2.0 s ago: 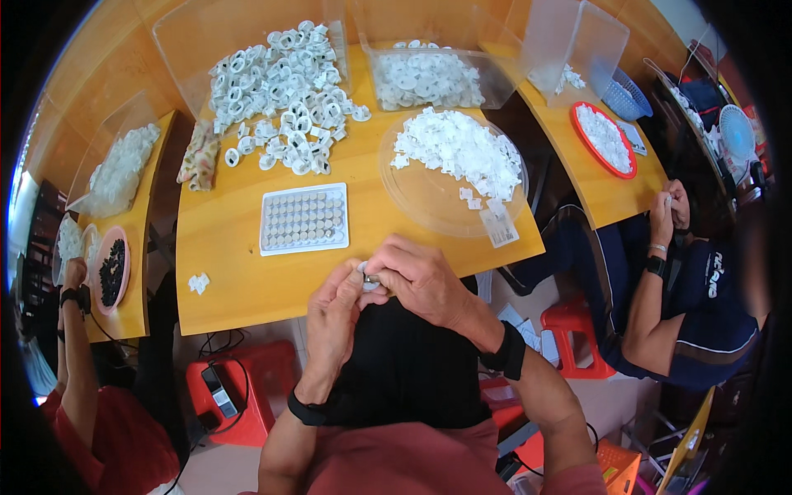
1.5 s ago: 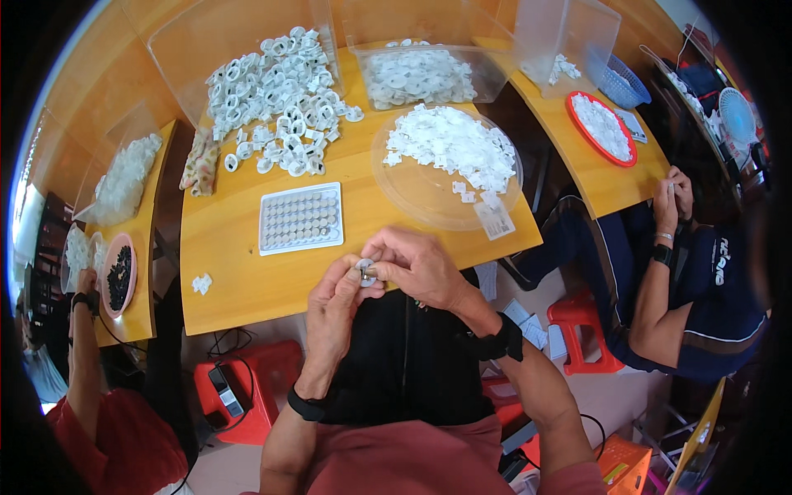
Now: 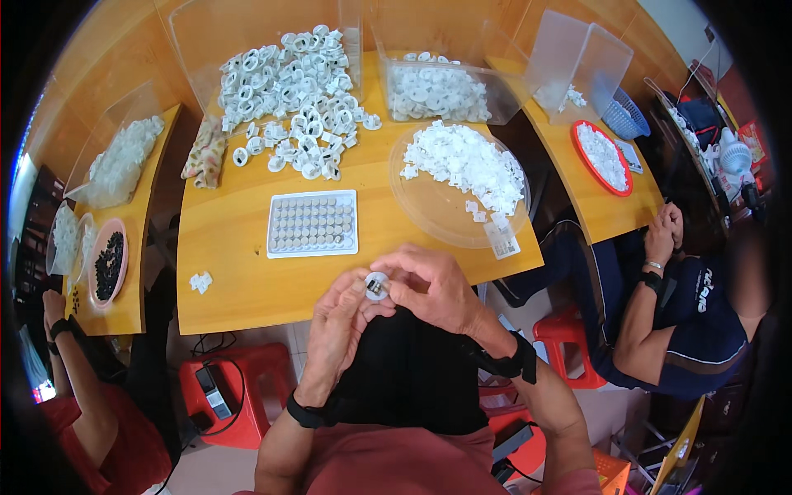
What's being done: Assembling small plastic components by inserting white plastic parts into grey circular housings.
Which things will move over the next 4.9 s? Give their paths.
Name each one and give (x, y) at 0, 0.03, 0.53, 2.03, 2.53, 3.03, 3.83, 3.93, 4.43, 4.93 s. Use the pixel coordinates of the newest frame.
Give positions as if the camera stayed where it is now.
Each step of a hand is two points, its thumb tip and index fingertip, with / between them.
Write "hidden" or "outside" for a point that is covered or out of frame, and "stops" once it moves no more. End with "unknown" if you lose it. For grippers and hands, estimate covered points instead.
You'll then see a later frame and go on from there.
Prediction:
round grey-white plastic housing: (376, 287) (376, 287) (379, 286) (383, 288) (385, 289) (387, 295) (388, 295) (393, 292) (383, 281) (387, 285)
small white plastic cover: (479, 217) (479, 217) (479, 217) (479, 217) (479, 217) (479, 217) (479, 217) (479, 217) (475, 215) (432, 245)
left hand: (357, 282)/(377, 271) (357, 282)/(377, 270) (362, 285)/(376, 269) (368, 288)/(381, 272) (368, 287)/(384, 274) (373, 295)/(390, 280) (372, 292)/(387, 274) (376, 288)/(391, 272) (369, 278)/(382, 267) (368, 284)/(380, 273)
right hand: (394, 284)/(378, 264) (392, 285)/(377, 266) (382, 292)/(376, 278) (385, 303)/(388, 280) (389, 303)/(391, 281) (395, 305)/(392, 289) (399, 305)/(397, 282) (403, 302)/(401, 280) (483, 220)/(473, 210) (441, 241)/(430, 234)

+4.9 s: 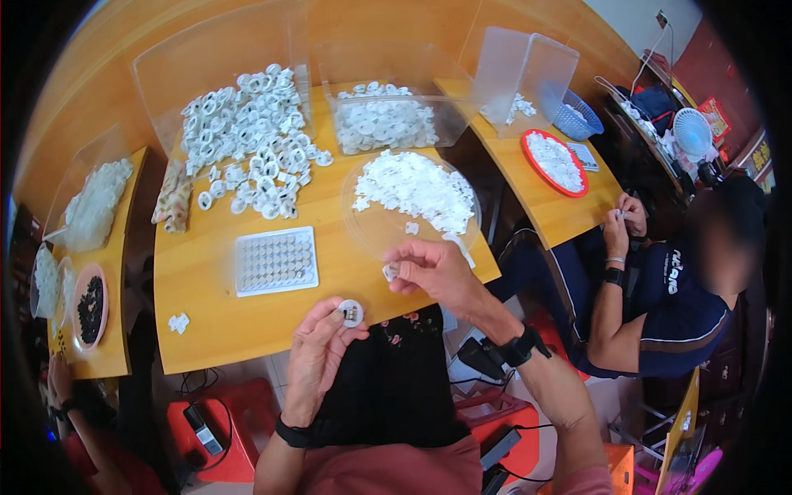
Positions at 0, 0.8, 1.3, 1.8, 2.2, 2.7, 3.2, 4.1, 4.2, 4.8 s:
round grey-white plastic housing: (350, 313) (347, 318) (348, 323) (352, 327) stops
small white plastic cover: (390, 271) (361, 315) (363, 319) (354, 326) (354, 328) (357, 332) (358, 328) hidden hidden (355, 328)
left hand: (332, 313)/(343, 302) (325, 319)/(340, 308) (330, 324)/(346, 312) (330, 323)/(350, 311) (332, 323)/(352, 314) (336, 323)/(357, 316) (354, 332)/(363, 314) (359, 337)/(355, 309) (359, 337)/(355, 308) (339, 323)/(355, 317)
right hand: (397, 266)/(386, 260) (367, 316)/(358, 306) (368, 317)/(360, 309) (365, 321)/(356, 316) (368, 325)/(355, 316) (370, 335)/(358, 323) (372, 320)/(365, 310) (360, 325)/(359, 322) (361, 324)/(359, 322) (361, 325)/(355, 311)

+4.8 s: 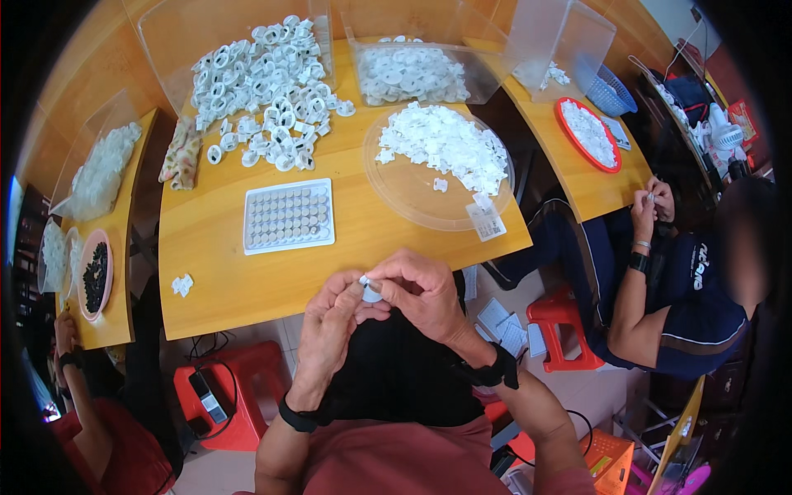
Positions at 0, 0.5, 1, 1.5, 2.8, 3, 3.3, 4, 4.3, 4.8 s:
round grey-white plastic housing: (371, 290) (369, 289) (367, 288) (369, 288) (373, 289) (374, 287) (373, 283) (380, 297) (369, 300) (371, 306)
small white plastic cover: (371, 292) (370, 290) (368, 288) (369, 288) (373, 289) (374, 287) (373, 283) (381, 297) (371, 301) (371, 309)
left hand: (354, 285)/(372, 280) (358, 289)/(370, 279) (364, 292)/(370, 278) (372, 292)/(371, 281) (376, 294)/(379, 284) (378, 290)/(380, 282) (376, 287)/(377, 270) (356, 292)/(384, 283) (347, 292)/(377, 279) (349, 300)/(376, 285)
right hand: (378, 288)/(373, 273) (372, 303)/(365, 275) (384, 289)/(371, 276) (378, 290)/(370, 275) (381, 277)/(371, 277) (378, 283)/(374, 280) (378, 279)/(374, 273) (382, 316)/(378, 288) (376, 317)/(372, 286) (370, 322)/(367, 289)

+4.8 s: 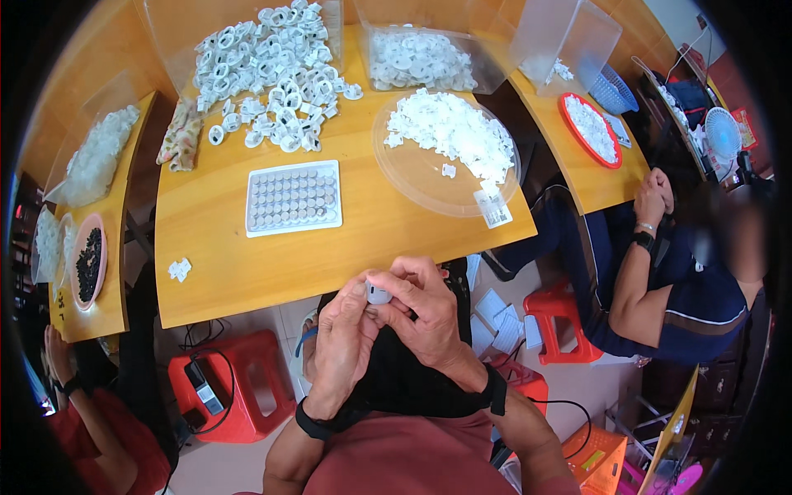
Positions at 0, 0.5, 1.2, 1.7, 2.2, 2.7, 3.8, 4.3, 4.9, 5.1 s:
round grey-white plastic housing: (377, 292) (380, 299) (397, 299) (399, 301) (403, 301) (396, 310) (397, 318) (391, 314) (397, 315) (397, 312)
small white plastic cover: (377, 295) (380, 300) (397, 299) (399, 301) (403, 301) (396, 310) (397, 319) (392, 316) (398, 316) (398, 313)
left hand: (355, 285)/(383, 271) (357, 292)/(380, 279) (377, 298)/(401, 282) (382, 299)/(402, 284) (397, 302)/(411, 289) (396, 312)/(395, 286) (397, 325)/(389, 287) (391, 320)/(389, 287) (395, 328)/(394, 289) (395, 325)/(395, 287)
right hand: (376, 309)/(375, 274) (389, 312)/(379, 277) (399, 309)/(406, 286) (413, 309)/(418, 293) (415, 304)/(420, 293) (403, 308)/(402, 300) (402, 307)/(397, 304) (406, 308)/(396, 304) (402, 303)/(397, 299) (402, 301)/(397, 297)

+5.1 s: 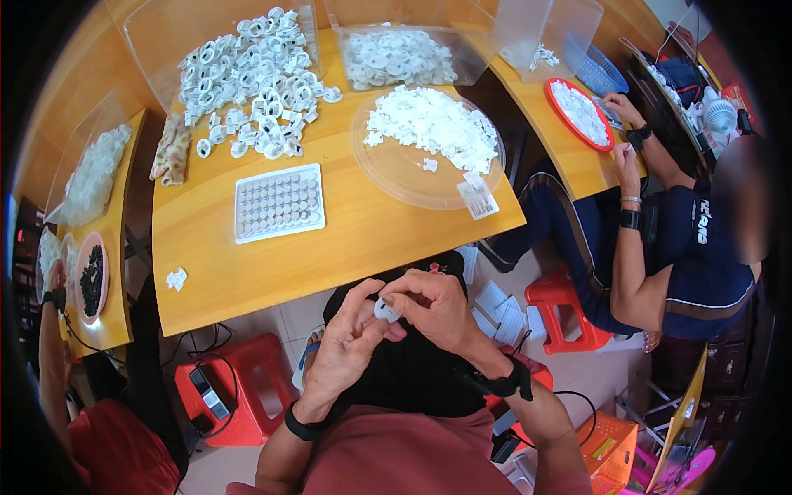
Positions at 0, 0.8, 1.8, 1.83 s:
round grey-white plastic housing: (386, 309) (412, 76) hidden hidden
small white plastic cover: (387, 311) (412, 76) hidden hidden
left hand: (385, 323)/(383, 285) (380, 318)/(387, 289) (333, 302)/(345, 276) (324, 294)/(340, 269)
right hand: (390, 298)/(386, 295) (425, 79)/(413, 80) (323, 182)/(323, 175) (328, 195)/(325, 187)

